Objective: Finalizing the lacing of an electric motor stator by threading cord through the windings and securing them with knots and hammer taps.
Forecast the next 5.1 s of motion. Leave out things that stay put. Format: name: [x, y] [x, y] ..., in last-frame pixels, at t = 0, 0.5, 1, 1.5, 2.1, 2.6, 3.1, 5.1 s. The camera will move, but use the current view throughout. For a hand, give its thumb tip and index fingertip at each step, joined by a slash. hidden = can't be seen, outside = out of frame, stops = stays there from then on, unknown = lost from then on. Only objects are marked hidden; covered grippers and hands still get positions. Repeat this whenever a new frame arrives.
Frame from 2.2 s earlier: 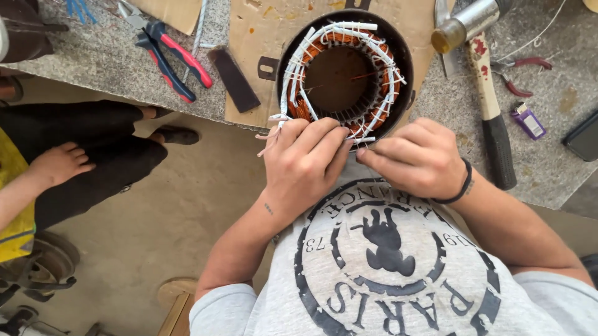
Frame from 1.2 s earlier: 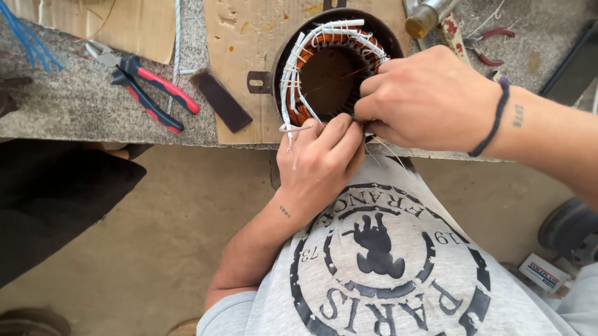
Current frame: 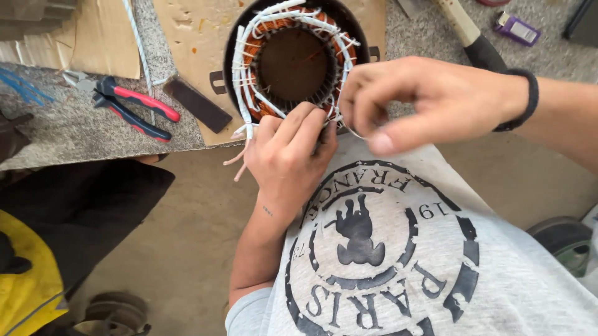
motor stator with copper windings: [294, 63] [294, 63] [294, 63] [294, 63] [294, 63] [294, 63] [294, 70] [317, 69]
soft-faced hammer: [467, 33] [467, 33] [467, 33] [467, 33] [467, 33] [467, 33] [443, 11] hidden
thin white lacing cord: [355, 133] [349, 125] [362, 136] [361, 83] [345, 102] [347, 112] [344, 120] [357, 119]
left hand: [323, 113]/[320, 120] [330, 123]/[325, 110] [353, 134]/[349, 137] [346, 72]/[313, 108] [333, 73]/[297, 112] [337, 86]/[316, 115] [430, 126]/[409, 150] [410, 166]/[395, 172]
right hand: [371, 150]/[375, 144] [349, 142]/[329, 159] [386, 155]/[366, 169] [323, 85]/[244, 14] [316, 74]/[229, 2] [295, 58]/[224, 11] [445, 21]/outside unknown

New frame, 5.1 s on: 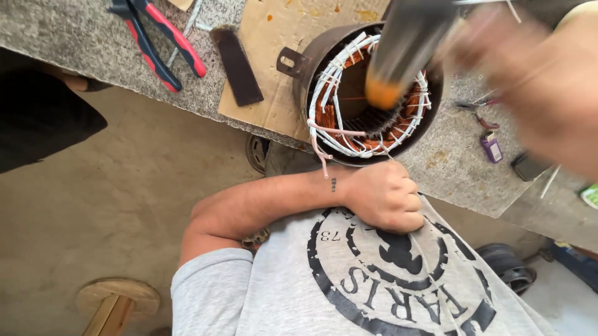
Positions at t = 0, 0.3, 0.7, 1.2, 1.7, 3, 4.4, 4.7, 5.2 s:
motor stator with copper windings: [369, 95] [367, 96] [365, 96] [374, 85] [360, 57] [363, 67] [375, 82] [381, 88] [368, 84]
soft-faced hammer: hidden hidden [428, 124] [466, 145] [456, 131] stops
thin white lacing cord: [389, 157] [387, 158] [391, 166] [427, 175] hidden hidden hidden hidden hidden
left hand: [423, 216]/[403, 216] [421, 224]/[398, 215] [415, 216]/[394, 215] [427, 201]/[404, 216] [452, 139]/[401, 143] [444, 168]/[405, 163] [434, 175]/[400, 166] [428, 180]/[419, 186] [455, 188]/[410, 182]

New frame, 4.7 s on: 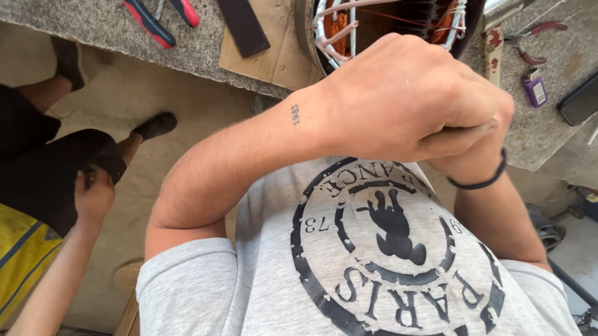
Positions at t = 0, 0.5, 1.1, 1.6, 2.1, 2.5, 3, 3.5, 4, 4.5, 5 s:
motor stator with copper windings: [397, 21] [396, 17] [402, 9] [400, 3] [402, 4] [399, 7] [396, 11] outside outside stops
thin white lacing cord: hidden hidden [416, 139] [409, 113] [401, 157] [409, 143] [404, 150] [428, 141] [414, 92] [422, 86] [455, 53]
left hand: [464, 119]/[452, 126] [498, 126]/[440, 123] [399, 84]/[398, 68] [411, 60]/[394, 68] [407, 65]/[389, 72] [395, 66]/[386, 72] [387, 71]/[378, 79] [395, 63]/[383, 73] [405, 61]/[398, 72] [413, 63]/[402, 72] [428, 57]/[404, 75]
right hand: [436, 100]/[447, 112] [435, 47]/[423, 59] [407, 98]/[404, 87] [411, 101]/[411, 100] [413, 61]/[412, 65] [403, 65]/[436, 80] [417, 64]/[448, 79] [429, 79]/[424, 71] [442, 105]/[433, 107] [447, 94]/[424, 104] [475, 75]/[427, 95]

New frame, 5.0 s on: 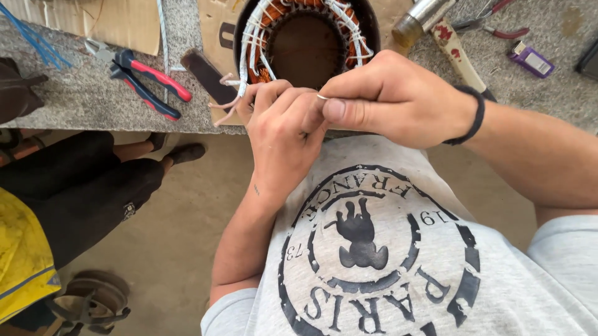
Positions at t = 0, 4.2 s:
motor stator with copper windings: [305, 47] [305, 70]
flat dark brown strip: [208, 77] outside
left hand: [325, 97]/[320, 113] [315, 114]/[286, 140]
right hand: [329, 113]/[325, 129] outside

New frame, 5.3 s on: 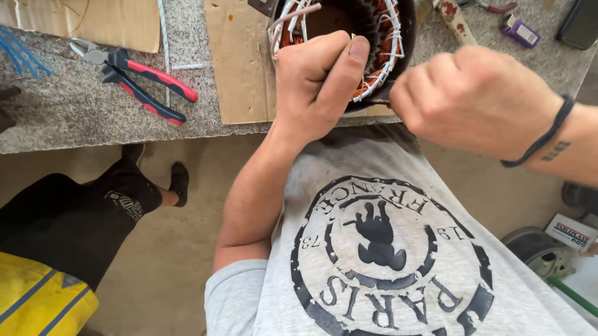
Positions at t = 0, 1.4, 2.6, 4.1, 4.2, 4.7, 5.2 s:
motor stator with copper windings: [346, 33] [336, 28] [343, 40] [337, 27] [335, 26] [343, 32] [343, 35]
soft-faced hammer: [462, 33] [469, 22] outside outside outside outside outside
flat dark brown strip: [379, 95] hidden [375, 81] [391, 72] [399, 78] [387, 79] [385, 83]
thin white lacing cord: [353, 37] [430, 57] [395, 78] [398, 74] [388, 74] [381, 79] [382, 85]
left hand: [360, 42]/[327, 83] [425, 71]/[430, 103] [431, 81]/[428, 119] [465, 77]/[425, 100] [462, 76]/[429, 106] [449, 74]/[427, 120] [448, 79]/[430, 120]
right hand: [429, 78]/[441, 108] [454, 38]/[462, 15] outside [495, 16]/outside [494, 15]/outside outside outside

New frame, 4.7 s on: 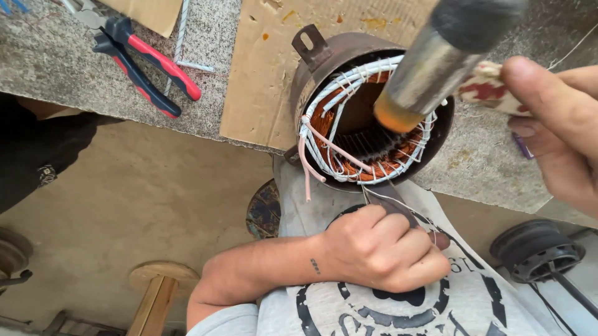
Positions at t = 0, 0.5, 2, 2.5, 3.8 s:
soft-faced hammer: [505, 91] [446, 137] [489, 160] stops
flat dark brown strip: [392, 201] [389, 200] [396, 219] [439, 157] [451, 182]
thin white lacing cord: [388, 199] [387, 201] [447, 215] [379, 286] [355, 251]
left hand: [444, 234]/[411, 259] [442, 234]/[413, 257] [446, 228]/[403, 224] [420, 287]/[385, 266] [366, 184]/[355, 187]
right hand: [512, 126]/[485, 81] [494, 137]/[451, 128] [400, 207]/[406, 187] [459, 153]/[471, 135] [375, 215]/[370, 213]

